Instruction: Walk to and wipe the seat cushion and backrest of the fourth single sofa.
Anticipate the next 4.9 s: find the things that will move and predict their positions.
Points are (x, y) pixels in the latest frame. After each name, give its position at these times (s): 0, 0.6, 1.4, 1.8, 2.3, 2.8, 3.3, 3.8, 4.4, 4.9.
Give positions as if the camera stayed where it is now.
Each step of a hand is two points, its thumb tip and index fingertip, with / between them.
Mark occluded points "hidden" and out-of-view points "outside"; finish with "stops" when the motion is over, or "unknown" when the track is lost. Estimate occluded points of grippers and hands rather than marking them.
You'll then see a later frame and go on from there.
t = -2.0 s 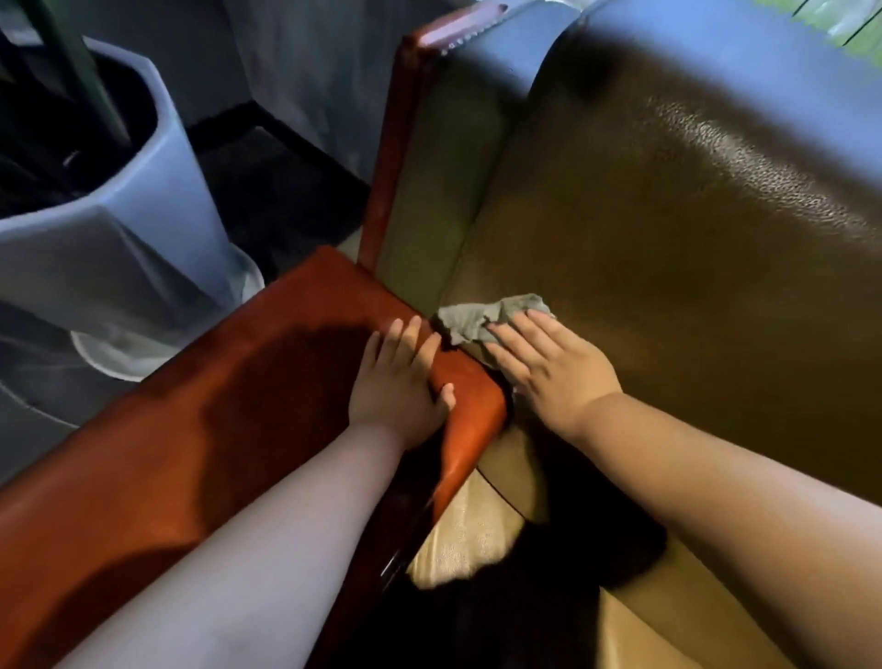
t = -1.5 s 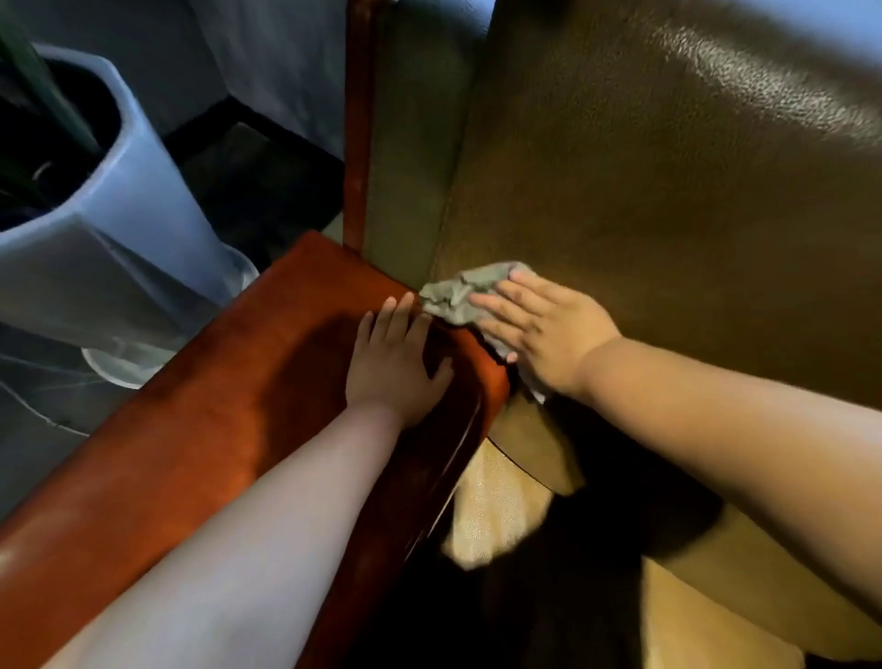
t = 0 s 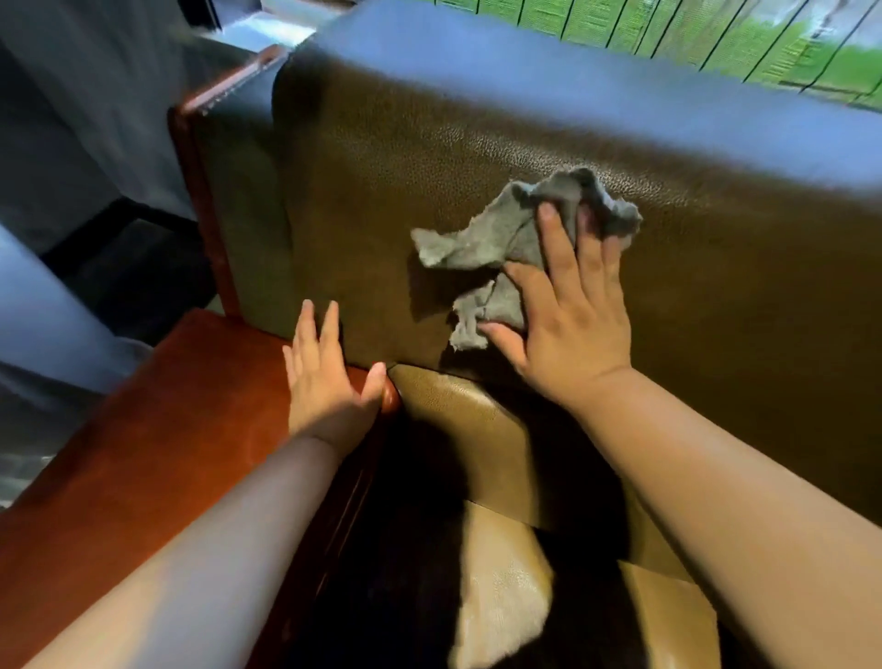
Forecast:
gray cleaning cloth: (517, 241) (549, 297) (635, 259) (747, 261) (700, 289) (824, 322) (652, 307) (825, 376) outside outside
left hand: (379, 362)/(330, 304) (495, 279)/(487, 190) (496, 277)/(492, 183) (655, 237)/(687, 151) (647, 254)/(674, 153) (648, 258)/(679, 156) (651, 249)/(674, 156) outside outside outside
right hand: (494, 311)/(522, 263) (533, 357)/(556, 320) (602, 301)/(625, 227) (670, 297)/(792, 213) (629, 303)/(692, 253) (752, 304)/(831, 281) (592, 316)/(625, 269) (749, 366)/(838, 334) outside outside

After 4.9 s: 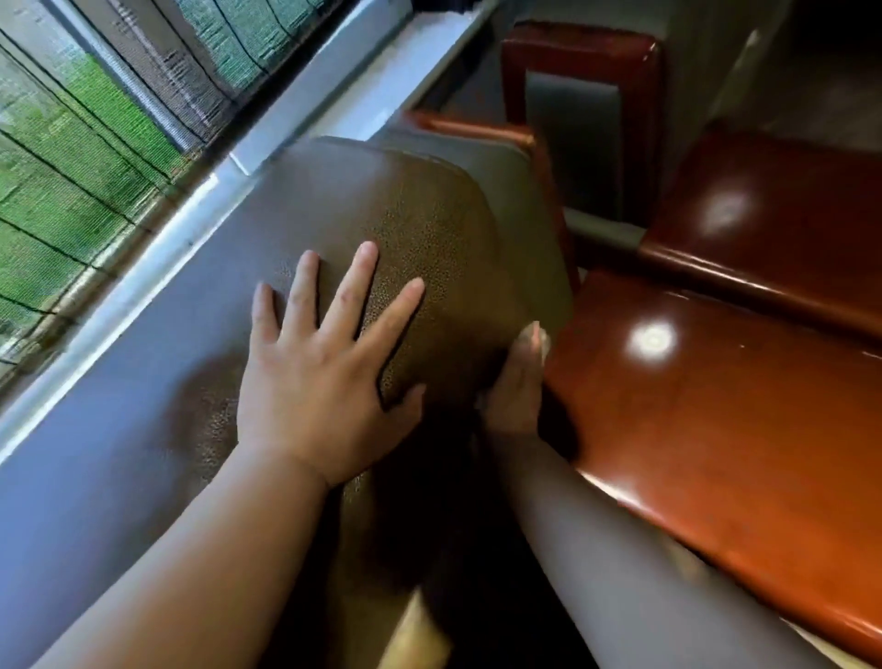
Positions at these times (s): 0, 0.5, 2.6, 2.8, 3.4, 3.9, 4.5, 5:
gray cleaning cloth: (537, 348) (533, 294) (413, 460) (393, 496) (405, 502) (417, 581) (410, 633) (426, 616)
left hand: (413, 397)/(405, 288) (413, 388)/(404, 286) (323, 552)/(295, 425) (301, 560)/(264, 449) (302, 539)/(254, 444) (306, 543)/(254, 447) (326, 566)/(306, 469) (332, 572)/(313, 472)
right hand: (525, 343)/(540, 326) (549, 295)/(550, 295) (416, 423)/(432, 421) (420, 433)/(447, 427) (393, 517)/(425, 472) (387, 608)/(434, 547) (385, 661)/(411, 596) (405, 624)/(449, 572)

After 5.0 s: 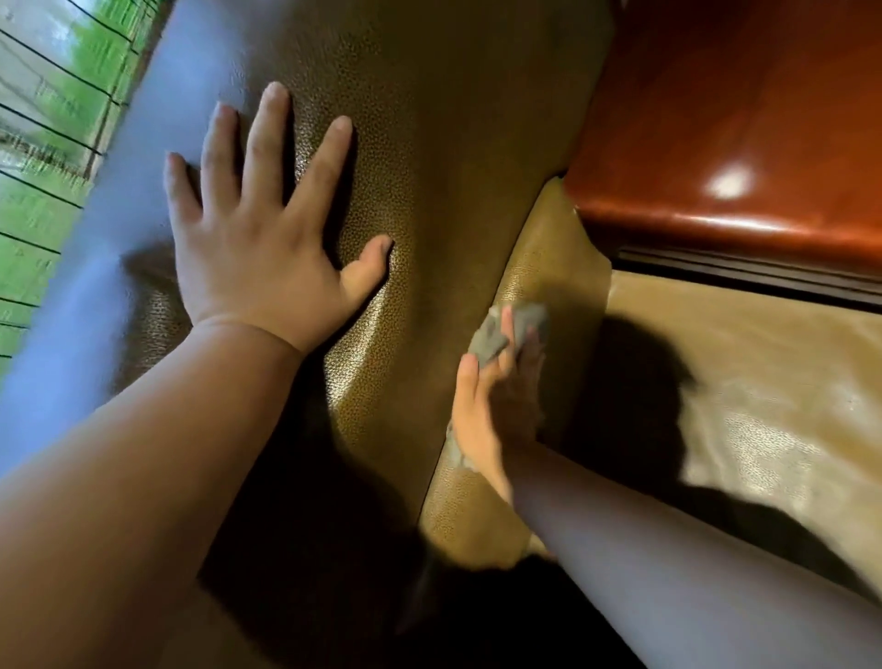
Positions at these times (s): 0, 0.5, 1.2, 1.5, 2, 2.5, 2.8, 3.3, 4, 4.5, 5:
gray cleaning cloth: (496, 345) (543, 220) (513, 314) (467, 435) (424, 549) (424, 552) (440, 543) (463, 524) (530, 448) (536, 444) (559, 332)
left hand: (382, 238)/(334, 119) (380, 236)/(328, 121) (367, 241)/(318, 120) (325, 532)/(305, 412) (314, 566)/(316, 472) (321, 576)/(324, 478) (320, 583)/(318, 478) (314, 553)/(318, 471) (499, 485)/(488, 416) (504, 488)/(498, 420) (504, 488)/(493, 421)
right hand: (476, 349)/(512, 308) (533, 220)/(557, 172) (483, 337)/(501, 297) (444, 445)/(459, 397) (406, 569)/(426, 512) (400, 585)/(421, 534) (403, 566)/(447, 516) (446, 534)/(489, 480) (523, 452)/(555, 420) (524, 442)/(554, 417) (542, 338)/(574, 310)

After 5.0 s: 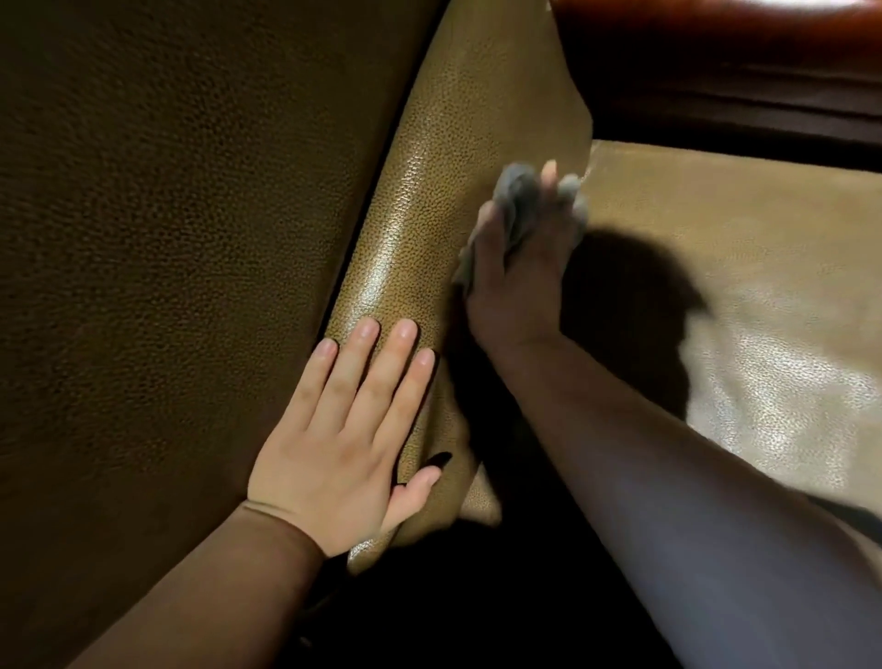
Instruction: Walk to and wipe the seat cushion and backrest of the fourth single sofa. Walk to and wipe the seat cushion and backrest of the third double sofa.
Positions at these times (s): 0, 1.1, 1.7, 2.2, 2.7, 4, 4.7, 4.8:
gray cleaning cloth: (517, 207) (521, 132) (520, 309) (500, 402) (815, 510) hidden hidden hidden
left hand: (423, 444)/(407, 341) (429, 446)/(411, 345) (424, 446)/(409, 350) (433, 445)/(413, 346) (667, 490)/(561, 435) unknown
right hand: (488, 207)/(543, 180) (477, 150)/(555, 110) (487, 321)/(531, 275) (495, 427)/(506, 363) (806, 530)/(782, 498) unknown

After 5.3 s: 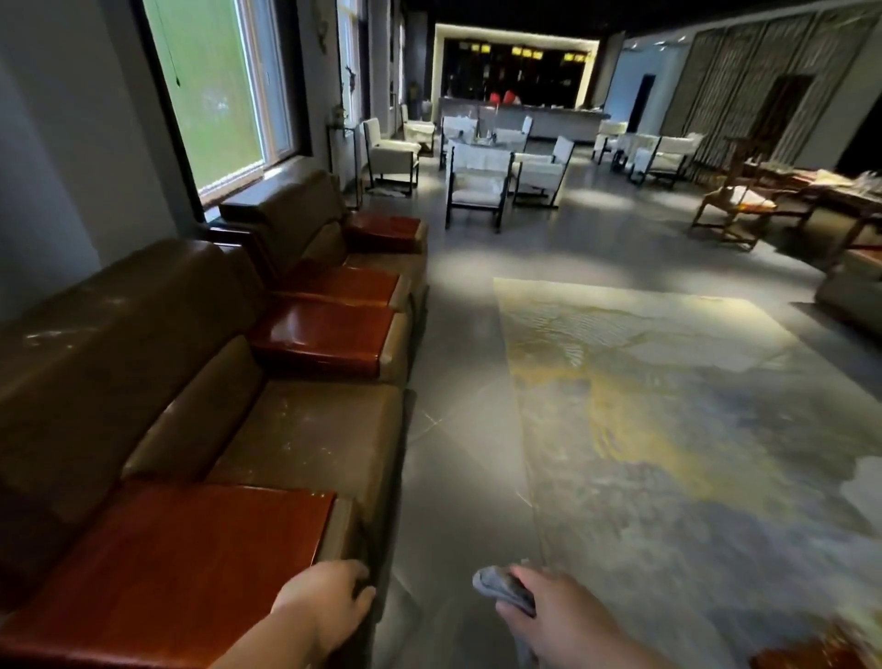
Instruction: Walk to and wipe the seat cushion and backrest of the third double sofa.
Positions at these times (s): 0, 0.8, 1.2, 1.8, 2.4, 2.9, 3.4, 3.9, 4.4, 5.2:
gray cleaning cloth: (504, 590) (458, 419) (439, 373) (391, 363) (376, 391) (353, 429) (331, 474) (333, 477) (343, 469) (361, 407)
left hand: (375, 585)/(375, 576) (355, 438)/(358, 439) (376, 416)/(376, 420) (329, 414)/(327, 418) (351, 423)/(348, 435) (317, 459)/(299, 460) (315, 474)/(303, 483) stops
right hand: (495, 600)/(504, 577) (453, 420)/(456, 421) (437, 374)/(437, 376) (388, 364)/(387, 366) (376, 390)/(371, 393) (348, 429)/(348, 431) (344, 492)/(319, 478) (343, 498)/(321, 481) (347, 490)/(332, 486) (352, 412)/(356, 401)

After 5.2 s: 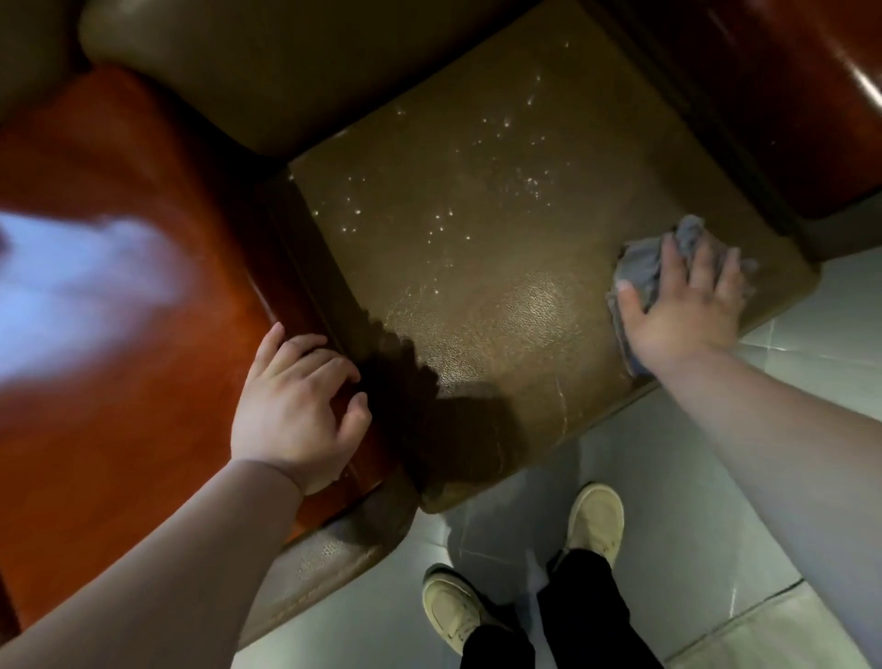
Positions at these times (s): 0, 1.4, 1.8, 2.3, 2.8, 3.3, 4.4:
gray cleaning cloth: (661, 276) (691, 196) (677, 176) (644, 143) (563, 154) (582, 191) (525, 134)
left hand: (362, 390)/(358, 381) (538, 315)/(520, 261) (537, 315)/(521, 262) (538, 311)/(522, 260) (538, 314)/(524, 260) (542, 319)/(528, 260) (489, 189)/(447, 163)
right hand: (623, 275)/(669, 239) (681, 195)/(715, 160) (665, 179)/(694, 144) (623, 153)/(656, 117) (535, 187)/(540, 143) (563, 229)/(561, 186) (518, 163)/(502, 111)

